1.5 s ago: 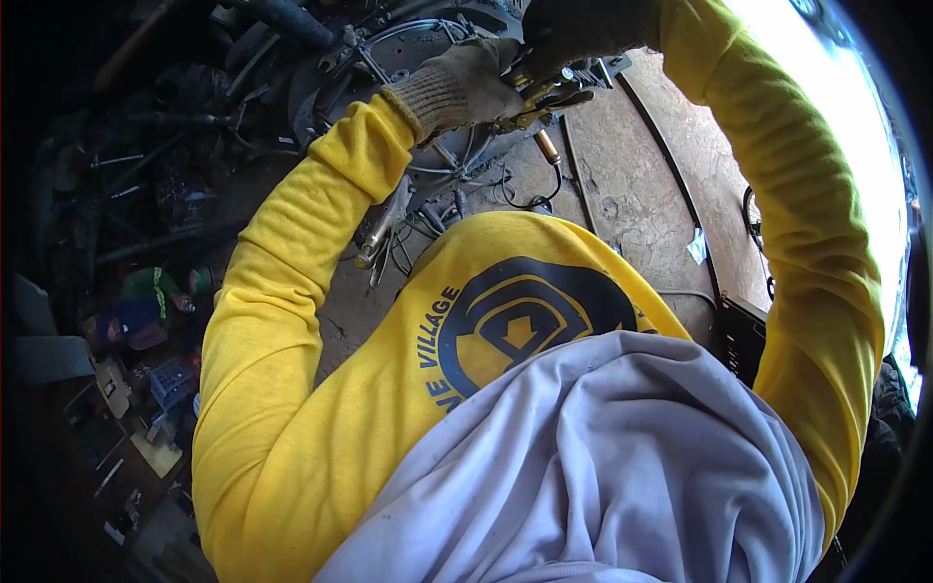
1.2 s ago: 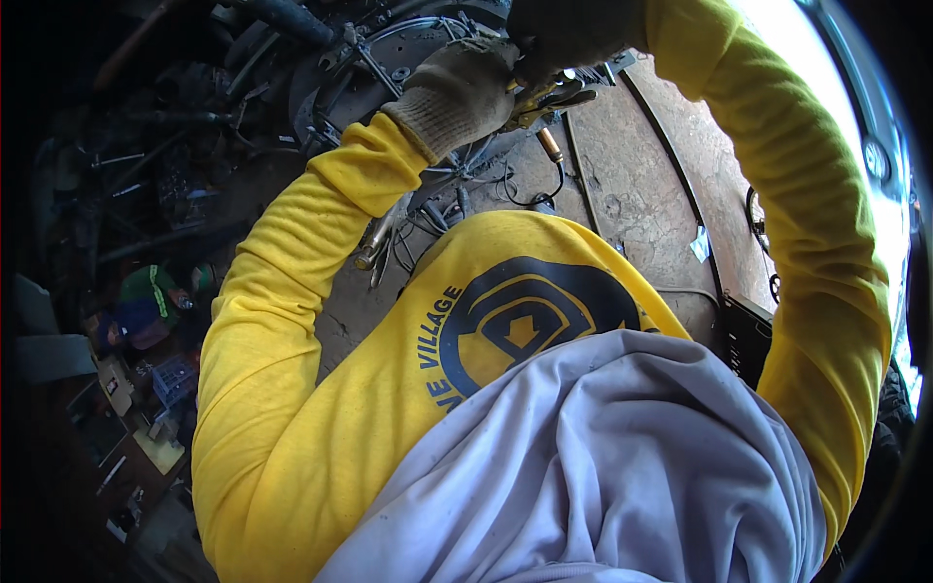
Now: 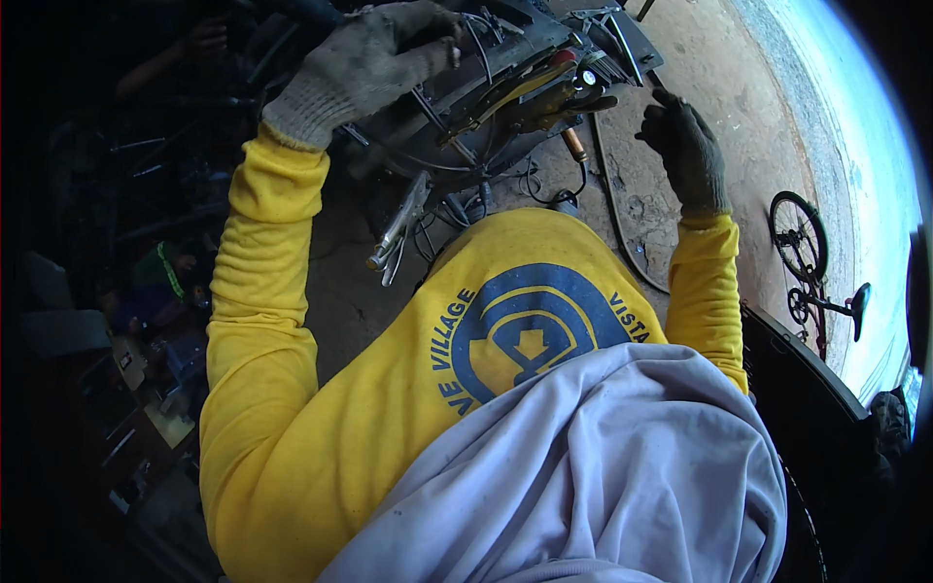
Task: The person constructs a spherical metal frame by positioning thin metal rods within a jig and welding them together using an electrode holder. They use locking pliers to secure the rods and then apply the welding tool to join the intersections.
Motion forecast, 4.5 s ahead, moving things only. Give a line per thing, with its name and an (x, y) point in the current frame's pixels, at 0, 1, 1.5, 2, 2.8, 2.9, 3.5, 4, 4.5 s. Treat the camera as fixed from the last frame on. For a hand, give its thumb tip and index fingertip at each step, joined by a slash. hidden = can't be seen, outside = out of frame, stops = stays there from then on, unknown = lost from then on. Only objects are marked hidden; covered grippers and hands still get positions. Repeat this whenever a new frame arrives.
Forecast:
ball-peen hammer: hidden hidden hidden hidden (429, 2) (417, 9) (670, 20) (543, 227) (523, 227)
left hand: (448, 64)/(459, 37) (417, 125)/(424, 104) (438, 113)/(438, 94) (437, 122)/(438, 102) (423, 137)/(428, 115) (426, 133)/(428, 111) (432, 125)/(432, 102) (439, 112)/(441, 88) (438, 112)/(438, 87)
right hand: (680, 104)/(654, 96) (597, 195)/(590, 196) (563, 244)/(564, 243) (598, 180)/(595, 178) (439, 8)/outside (434, 9)/outside (672, 55)/(651, 52) (539, 268)/(543, 257) (509, 259)/(511, 246)

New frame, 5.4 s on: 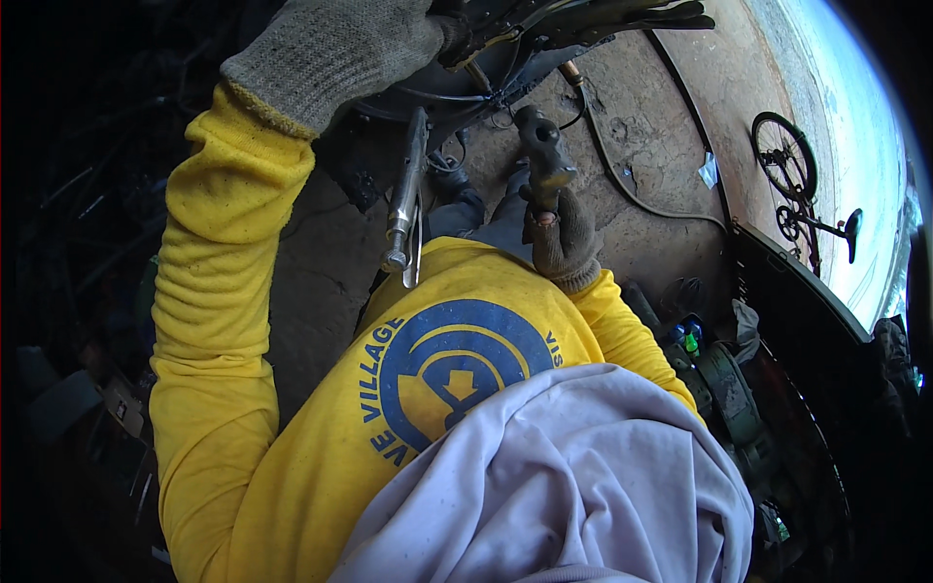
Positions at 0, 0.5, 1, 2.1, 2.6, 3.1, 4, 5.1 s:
ball-peen hammer: (545, 168) (522, 146) (566, 187) (494, 152) (501, 142) (520, 152) (534, 113) (506, 142)
left hand: (444, 26)/(434, 0) (447, 27)/outside (428, 31)/(439, 6) (401, 84)/(450, 29) (396, 92)/(425, 31) (386, 92)/(416, 34) (393, 87)/(438, 28) (405, 86)/(451, 26)
right hand: (540, 208)/(529, 187) (525, 186)/(518, 185) (535, 210)/(535, 193) (492, 178)/(499, 156) (496, 177)/(504, 161) (505, 184)/(506, 165) (545, 152)/(512, 161) (491, 177)/(518, 135)

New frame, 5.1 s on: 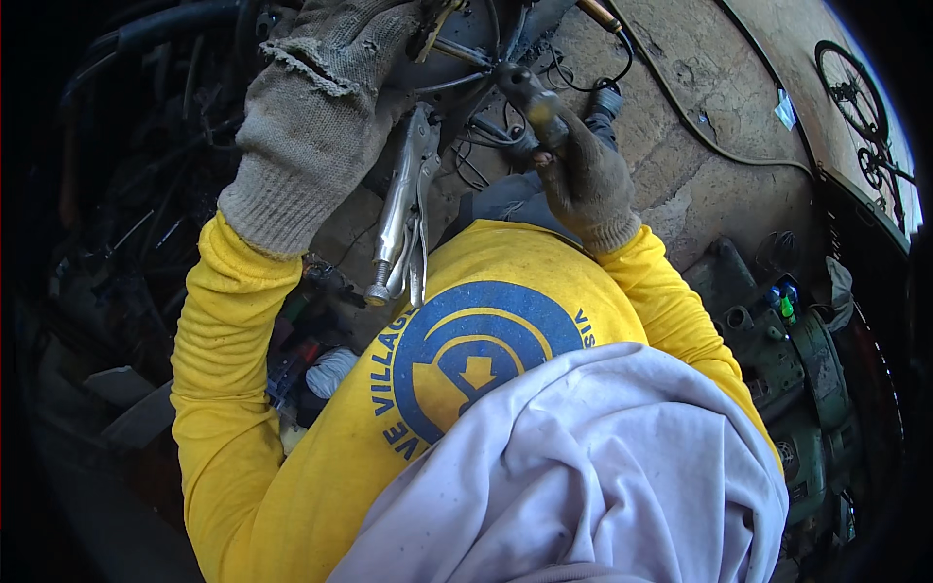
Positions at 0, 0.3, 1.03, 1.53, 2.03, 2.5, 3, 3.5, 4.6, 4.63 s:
ball-peen hammer: (539, 114) (540, 110) (631, 95) outside outside hidden hidden hidden hidden hidden
left hand: (400, 86)/(417, 12) (386, 94)/(400, 26) (398, 90)/(423, 13) (404, 97)/(425, 23) (386, 111)/(395, 63) (414, 131)/(417, 88) (417, 85)/(433, 47) (422, 76)/(434, 17) (390, 92)/(411, 24) (391, 92)/(409, 22)
right hand: (532, 155)/(551, 103) (532, 153)/(551, 100) (607, 129)/(615, 103) (675, 3)/(670, 7) outside unknown

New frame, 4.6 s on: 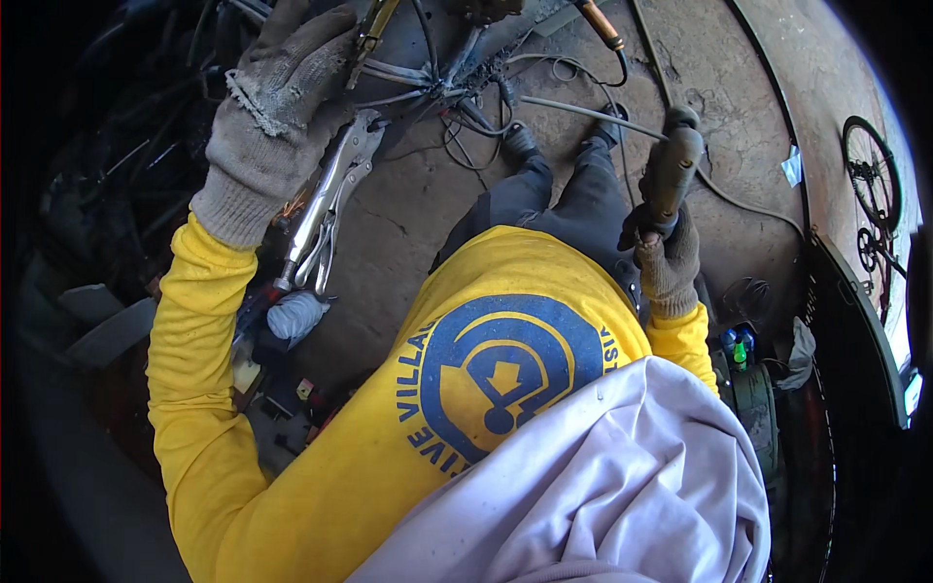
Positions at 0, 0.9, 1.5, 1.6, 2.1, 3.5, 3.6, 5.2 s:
welding electrode holder with rod: (668, 175) (607, 134) (599, 134) (598, 135) (599, 134) (625, 132) (622, 134) (604, 131)
left hand: (345, 92)/(365, 31) (330, 98)/(342, 44) (336, 97)/(344, 41) (337, 97)/(346, 41) (345, 93)/(351, 37) (334, 94)/(350, 39) (331, 96)/(345, 41) (323, 95)/(331, 45)
right hand: (640, 229)/(643, 194) (586, 198)/(615, 160) (581, 198)/(614, 157) (581, 198)/(613, 157) (581, 198)/(617, 158) (600, 197)/(629, 161) (597, 199)/(626, 164) (584, 198)/(622, 159)

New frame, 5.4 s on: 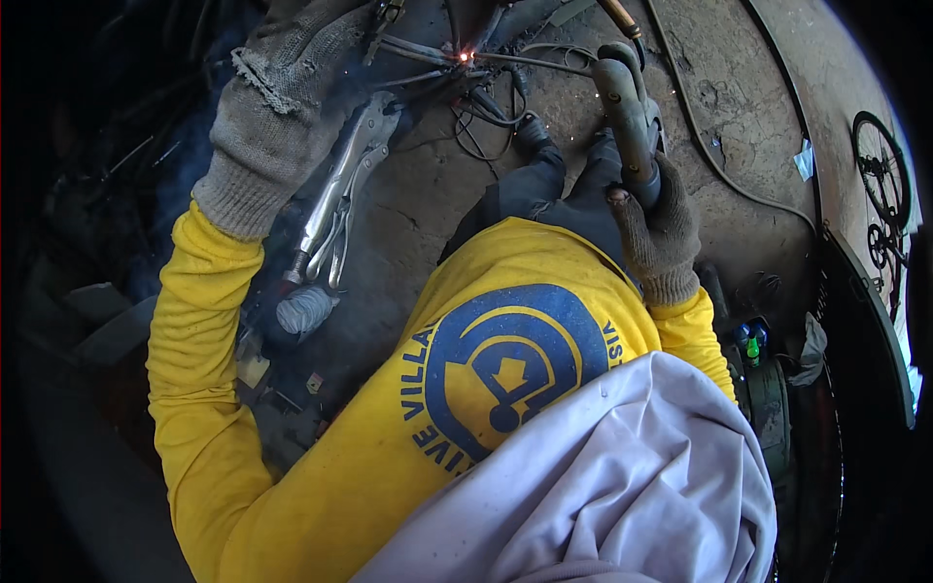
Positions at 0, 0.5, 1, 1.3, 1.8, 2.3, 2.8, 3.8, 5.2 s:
welding electrode holder with rod: (627, 122) (618, 120) (640, 117) (634, 130) (619, 132) (628, 182) (597, 182) (571, 177) (570, 185)
left hand: (352, 77)/(357, 22) (346, 84)/(357, 26) (348, 77)/(368, 14) (358, 79)/(360, 24) (337, 84)/(354, 23) (351, 77)/(362, 28) (349, 63)/(361, 12) (352, 63)/(361, 6) (352, 64)/(363, 0)
right hand: (606, 191)/(643, 152) (601, 193)/(642, 147) (609, 190)/(648, 148) (609, 195)/(650, 152) (603, 195)/(645, 150) (604, 219)/(628, 173) (570, 223)/(599, 182) (554, 213)/(575, 192) (550, 221)/(565, 200)

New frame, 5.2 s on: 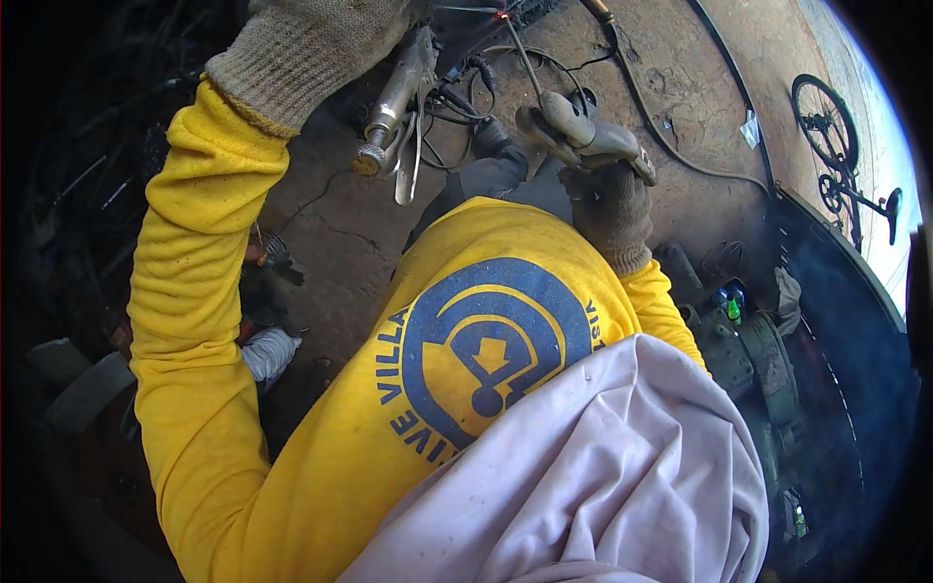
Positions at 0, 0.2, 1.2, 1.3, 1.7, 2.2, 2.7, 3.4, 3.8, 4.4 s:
welding electrode holder with rod: (582, 137) (579, 134) (588, 136) (586, 134) (576, 132) (575, 128) (592, 131) (612, 134) (592, 133) (592, 131)
right hand: (562, 178)/(581, 150) (565, 174)/(585, 145) (566, 179)/(587, 143) (565, 177)/(585, 142) (561, 176)/(582, 143) (560, 169)/(585, 133) (567, 172)/(585, 139) (579, 180)/(609, 134) (568, 174)/(594, 149) (570, 173)/(596, 148)

